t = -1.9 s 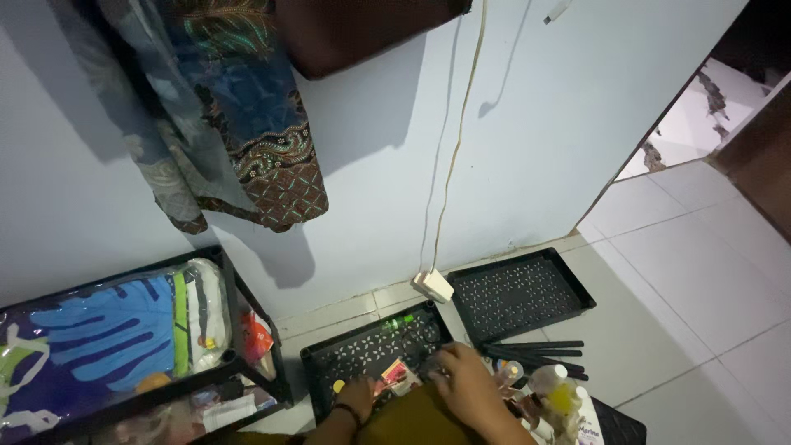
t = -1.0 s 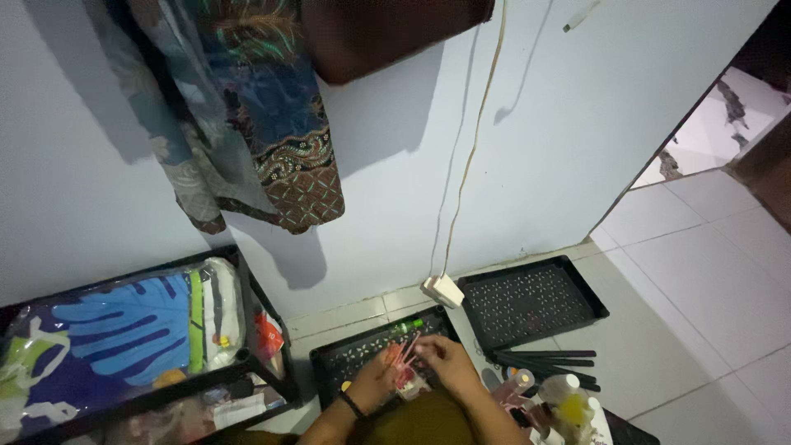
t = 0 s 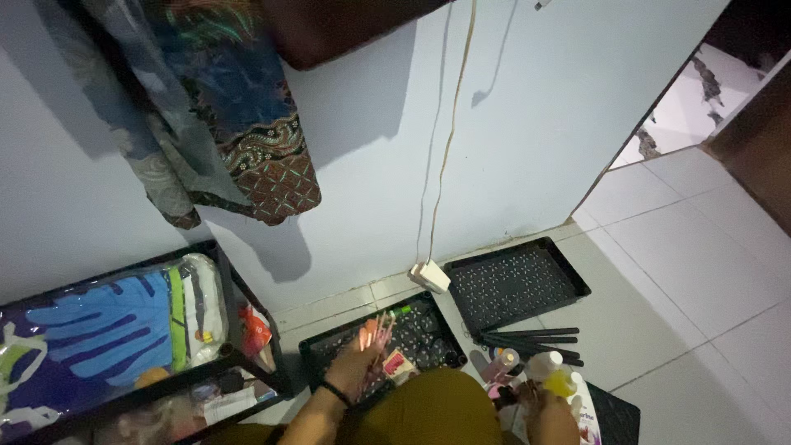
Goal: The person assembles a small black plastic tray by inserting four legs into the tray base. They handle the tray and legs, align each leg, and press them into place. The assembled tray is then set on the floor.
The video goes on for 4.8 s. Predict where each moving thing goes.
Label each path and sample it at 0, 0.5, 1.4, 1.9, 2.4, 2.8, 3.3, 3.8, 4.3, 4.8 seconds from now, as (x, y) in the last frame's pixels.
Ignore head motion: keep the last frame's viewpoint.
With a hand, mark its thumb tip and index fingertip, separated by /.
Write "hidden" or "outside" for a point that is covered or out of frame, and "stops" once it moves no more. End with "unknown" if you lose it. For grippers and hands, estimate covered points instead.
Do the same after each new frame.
bunch of pink makeup brushes: (373, 335) (410, 355) (423, 359) (402, 352) (409, 352) (418, 357) (406, 357) (397, 354) (406, 359) (406, 361)
left hand: (380, 346)/(381, 351) (410, 362)/(418, 354) (433, 367)/(438, 370) (406, 359)/(416, 362) (412, 364)/(419, 360) (424, 371)/(428, 356) (410, 370)/(416, 368) (398, 369)/(407, 370) (408, 371)/(409, 379) (410, 376)/(402, 382)
right hand: (527, 390)/(536, 386) (534, 407)/(538, 391) (492, 359)/(480, 361) (526, 398)/(516, 390) (517, 393)/(519, 385) (436, 379)/(431, 381) (463, 354)/(455, 355) (504, 403)/(497, 378) (528, 402)/(526, 394) (458, 378)/(452, 365)

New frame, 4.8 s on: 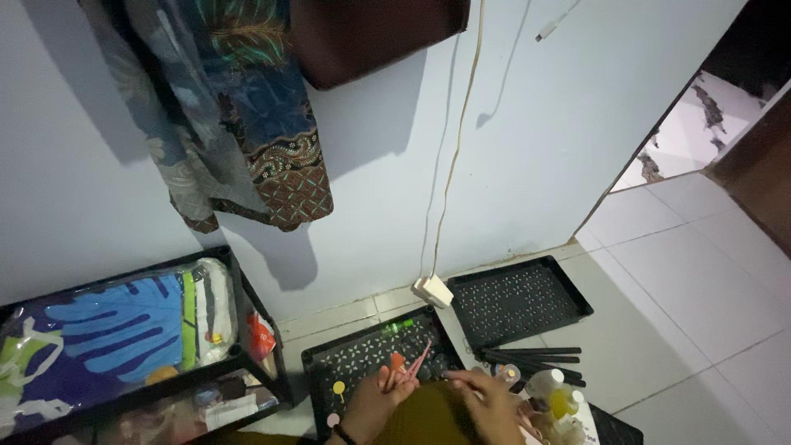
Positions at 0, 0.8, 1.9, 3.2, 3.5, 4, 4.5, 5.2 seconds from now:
bunch of pink makeup brushes: (407, 367) (388, 365) (387, 359) (373, 347) (368, 343) (374, 353) (379, 350) (391, 349)
pink bottle: (506, 377) (506, 377) (506, 377) (506, 377) (508, 383) (513, 391) stops
left hand: (410, 382)/(402, 388) (390, 373)/(402, 376) (386, 372)/(394, 375) (375, 336)/(384, 333) (367, 342)/(376, 343) (376, 347)/(384, 343) (380, 343)/(388, 336) (386, 334)/(399, 330)
right hand: (458, 385)/(452, 373) (471, 371)/(475, 364) (520, 412)/(522, 406) (422, 335)/(414, 332) (497, 376)/(497, 365) (515, 416)/(520, 402) (509, 396)/(510, 389) (397, 357)/(393, 341)

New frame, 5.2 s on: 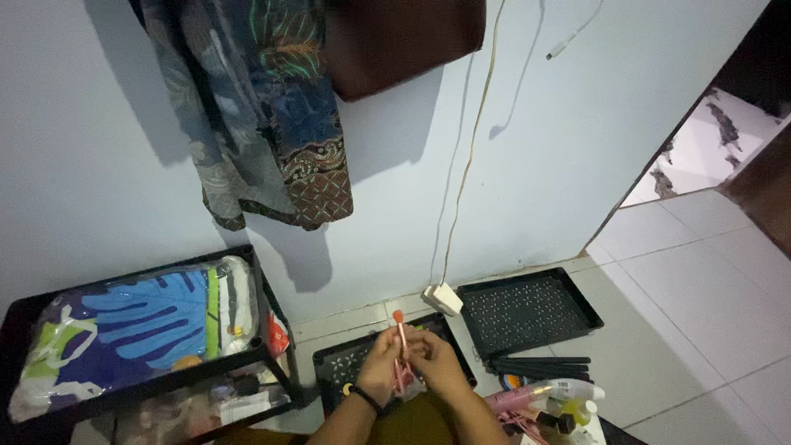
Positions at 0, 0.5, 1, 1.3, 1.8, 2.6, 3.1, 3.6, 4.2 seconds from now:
bunch of pink makeup brushes: (402, 349) (388, 364) (410, 346) (413, 341) (394, 337) hidden hidden hidden hidden
left hand: (398, 333)/(410, 330) (377, 334)/(391, 335) (390, 340)/(395, 334) (393, 342)/(397, 337) (395, 340)/(395, 331) (345, 389)/(342, 368) (351, 412)/(360, 384) (368, 390)/(345, 379) (347, 380)/(351, 369)
right hand: (408, 356)/(404, 340) (470, 359)/(470, 355) (521, 414)/(529, 414) (505, 389)/(505, 386) (411, 354)/(400, 332) (518, 419)/(525, 409) (522, 417)/(526, 413) (506, 381)/(505, 379) (462, 349)/(462, 349)

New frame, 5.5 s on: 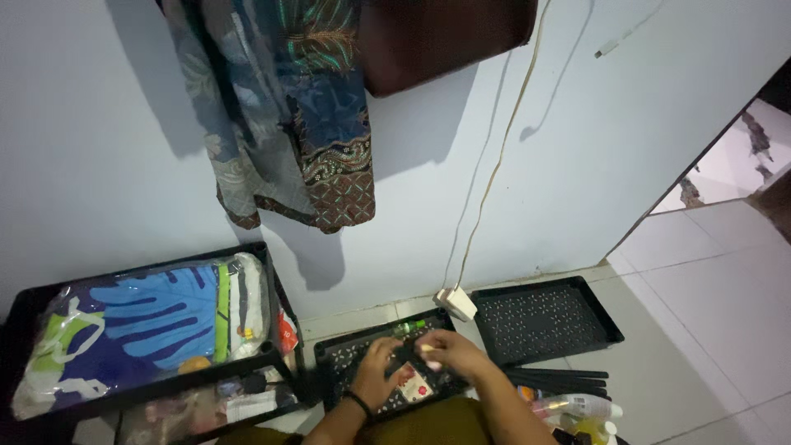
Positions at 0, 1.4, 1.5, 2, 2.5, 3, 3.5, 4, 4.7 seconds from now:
small red and white packet: (413, 384) (386, 374) (385, 374) (385, 375) (383, 381) (377, 374) (377, 378) (376, 373) (389, 355)
dark-framed eyeglasses: hidden (444, 354) (443, 354) (441, 350) (475, 332) (546, 413) (541, 423) hidden hidden
left hand: (407, 373)/(401, 343) (389, 394)/(389, 390) (387, 395)/(386, 392) (385, 395)/(385, 389) (377, 390)/(374, 378) (388, 391)/(370, 379) (374, 402)/(372, 381) (380, 381)/(371, 369) (396, 362)/(386, 337)
right hand: (423, 353)/(420, 348) (451, 362)/(452, 353) (450, 365)/(449, 350) (441, 360)/(440, 357) (489, 360)/(482, 356) (551, 431)/(557, 421) (545, 432)/(553, 426) (513, 397)/(513, 394) (414, 358)/(412, 343)

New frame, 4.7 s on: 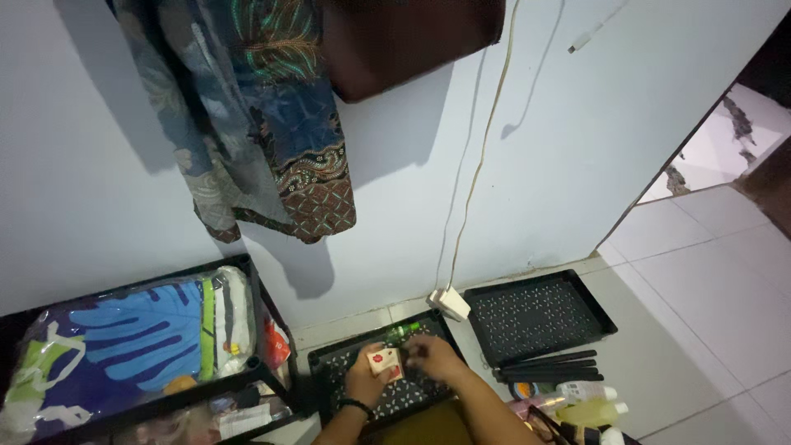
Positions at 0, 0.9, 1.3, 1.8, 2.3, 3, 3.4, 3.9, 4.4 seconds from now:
small red and white packet: (384, 362) (546, 405) (554, 426) hidden hidden hidden hidden hidden hidden
left hand: (391, 369)/(380, 344) (380, 425)/(387, 422) (378, 416)/(376, 412) (361, 415)/(351, 382) (362, 419)/(350, 383) (399, 409)/(392, 415) (393, 414)/(399, 410) (415, 402)/(411, 403) (382, 405)/(363, 372)
right hand: (409, 364)/(406, 349) (548, 411)/(560, 410) (556, 428)/(577, 419) (432, 378)/(427, 361) (426, 360)/(427, 353) (566, 430)/(568, 420) (560, 418)/(565, 416) (431, 358)/(418, 343) (412, 344)/(410, 333)

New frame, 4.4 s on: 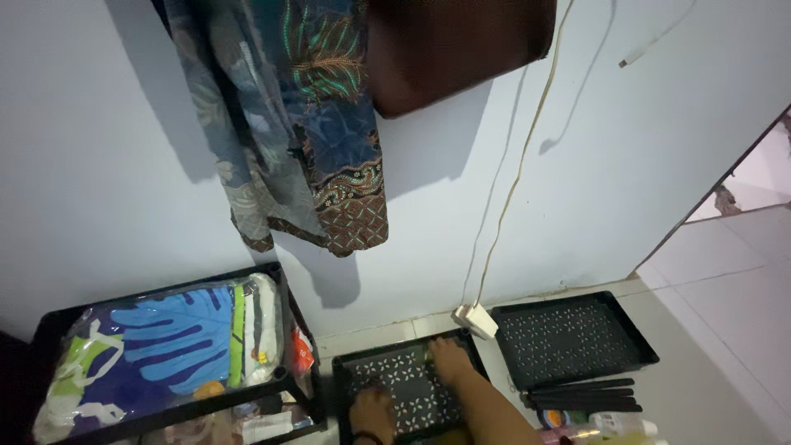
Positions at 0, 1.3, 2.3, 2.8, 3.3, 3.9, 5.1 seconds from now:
black perforated plastic tray: (410, 386) (413, 380) (400, 398) (399, 400) (418, 364) (422, 353) (409, 361)
left hand: (400, 419)/(382, 384) (347, 371)/(338, 367) (398, 435)/(407, 411) (398, 438)/(408, 417) (343, 384)/(343, 354) (342, 370)/(328, 347) (340, 374)/(333, 356)
right hand: (432, 357)/(430, 346) outside (529, 436)/(543, 427) (531, 434)/(539, 429) (503, 393)/(516, 373) (504, 332)/(511, 329) (439, 420)/(434, 410)

